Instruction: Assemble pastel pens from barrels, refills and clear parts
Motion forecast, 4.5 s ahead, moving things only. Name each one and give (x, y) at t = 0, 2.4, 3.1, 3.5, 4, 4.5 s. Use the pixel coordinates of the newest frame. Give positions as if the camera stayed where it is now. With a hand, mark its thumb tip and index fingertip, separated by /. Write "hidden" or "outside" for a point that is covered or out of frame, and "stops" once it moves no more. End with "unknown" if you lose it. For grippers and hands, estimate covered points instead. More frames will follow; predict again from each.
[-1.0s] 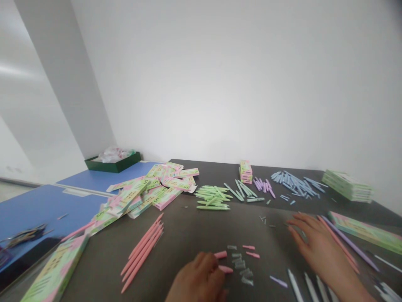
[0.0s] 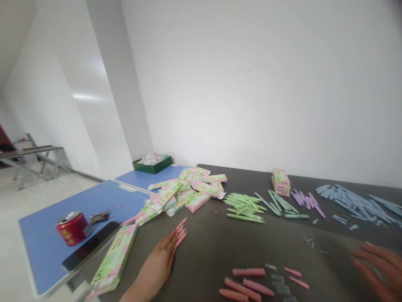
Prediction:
pink pen barrel: (132, 220) hidden (335, 285) (326, 283) (278, 239) (290, 236)
pink pen tip section: (124, 224) hidden hidden hidden (309, 271) (322, 262)

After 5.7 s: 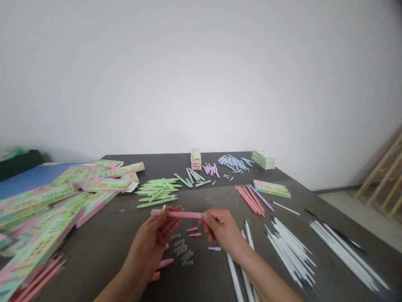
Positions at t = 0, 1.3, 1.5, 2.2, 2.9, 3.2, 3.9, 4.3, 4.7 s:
pink pen barrel: (172, 214) (173, 216) (175, 217) (176, 217) (161, 211) (166, 209) (171, 214) (171, 211) (168, 212)
pink pen tip section: (197, 216) (198, 219) (199, 221) (196, 222) (212, 215) (212, 214) (213, 220) stops
left hand: (169, 212)/(171, 209) (172, 214)/(173, 212) (173, 214)/(174, 211) (173, 214)/(174, 212) (164, 206)/(165, 207) (175, 208)/(173, 206) (182, 215)/(176, 205) (181, 213)/(173, 205) (174, 204)/(168, 197)
right hand: (201, 211)/(201, 228) (199, 217)/(197, 216) (198, 222)/(197, 217) (197, 219)/(197, 222) (212, 215)/(210, 217) (217, 214)/(209, 215) (222, 219)/(216, 219) stops

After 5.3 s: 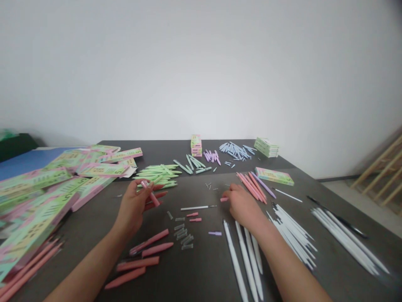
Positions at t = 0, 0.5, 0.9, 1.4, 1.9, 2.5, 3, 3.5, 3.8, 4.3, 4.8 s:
pink pen barrel: (151, 195) (157, 203) hidden hidden hidden (150, 212) stops
small clear pen part: (170, 215) (170, 215) (172, 211) (174, 207) (175, 204) (186, 214) (183, 214) (183, 214) (185, 212) (186, 213) (188, 214)
left hand: (156, 184)/(151, 184) (160, 203)/(164, 201) (164, 208)/(172, 203) (171, 212)/(175, 215) (174, 205)/(177, 202) (187, 218)/(188, 212) (183, 215)/(180, 209) (184, 214)/(184, 214) (183, 212)/(185, 216) (184, 212)/(186, 216) (186, 218)/(189, 221)
right hand: (231, 200)/(224, 202) (223, 204)/(224, 206) (223, 203)/(219, 199) (210, 208)/(204, 206) (205, 212)/(200, 215) (219, 240)/(216, 229) (205, 228)/(206, 222) (199, 214)/(197, 217) (199, 210)/(195, 214) (202, 208)/(194, 210) (199, 213)/(192, 208)

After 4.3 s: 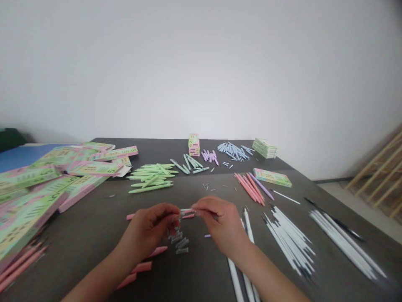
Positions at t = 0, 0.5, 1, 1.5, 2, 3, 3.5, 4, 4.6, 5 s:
small pink plunger: (190, 212) (189, 215) (187, 218) (189, 219) (210, 200) (207, 206) (198, 226) (203, 222) (190, 209) (192, 206)
small pink plunger: (188, 217) (188, 217) (188, 217) (188, 217) (188, 217) (195, 218) (187, 210) (195, 227) (187, 214) (187, 213)
left hand: (179, 214)/(181, 218) (181, 221)/(184, 224) (179, 226)/(186, 225) (178, 229)/(188, 225) (191, 257)/(189, 271) (191, 218)/(193, 222) (183, 214)/(185, 213) (194, 230)/(191, 231) (178, 209)/(176, 213) (177, 209)/(174, 212)
right hand: (199, 210)/(190, 212) (195, 216)/(187, 210) (189, 217)/(187, 219) (191, 211)/(191, 229) (213, 196)/(211, 203) (209, 205)/(205, 207) (205, 222)/(199, 225) (209, 219)/(204, 221) (195, 208)/(195, 208) (196, 207)/(197, 206)

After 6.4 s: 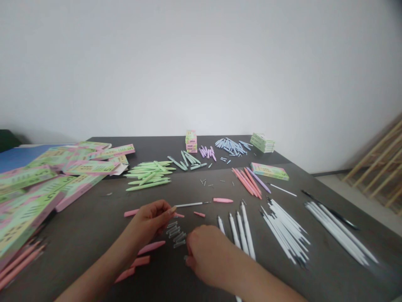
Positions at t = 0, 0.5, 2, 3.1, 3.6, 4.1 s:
small pink plunger: (180, 216) (176, 210) (178, 212) (183, 266) (182, 269) (181, 272)
small clear pen part: (187, 258) (183, 209) (182, 211) hidden hidden (185, 223)
left hand: (180, 208)/(171, 219) (175, 201)/(166, 219) (174, 206)/(168, 222) (176, 257)/(179, 262) unknown
right hand: (190, 258)/(193, 255) (187, 206)/(189, 205) (187, 211)/(181, 219) (201, 212)/(196, 215) (190, 227)/(185, 226) (201, 212)/(199, 212)

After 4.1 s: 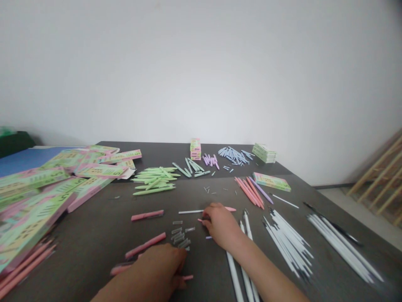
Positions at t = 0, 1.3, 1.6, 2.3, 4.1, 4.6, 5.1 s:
pink pen tip section: (230, 209) (230, 209) (230, 209) (230, 209) (230, 209) (230, 209) (222, 200)
small pink plunger: (201, 221) (185, 246) (185, 245) hidden hidden hidden (148, 256)
small pink plunger: (187, 278) (189, 260) (189, 259) (160, 286) hidden hidden (147, 261)
left hand: (181, 282)/(179, 282) (132, 245)/(137, 237) (126, 278)/(146, 241) (138, 271)/(156, 243) unknown
right hand: (205, 219)/(204, 219) (198, 258)/(189, 250) (195, 261)/(190, 248) (169, 282)/(168, 285) (182, 247)/(179, 243) (243, 193)/(238, 190) (227, 202)/(225, 204)

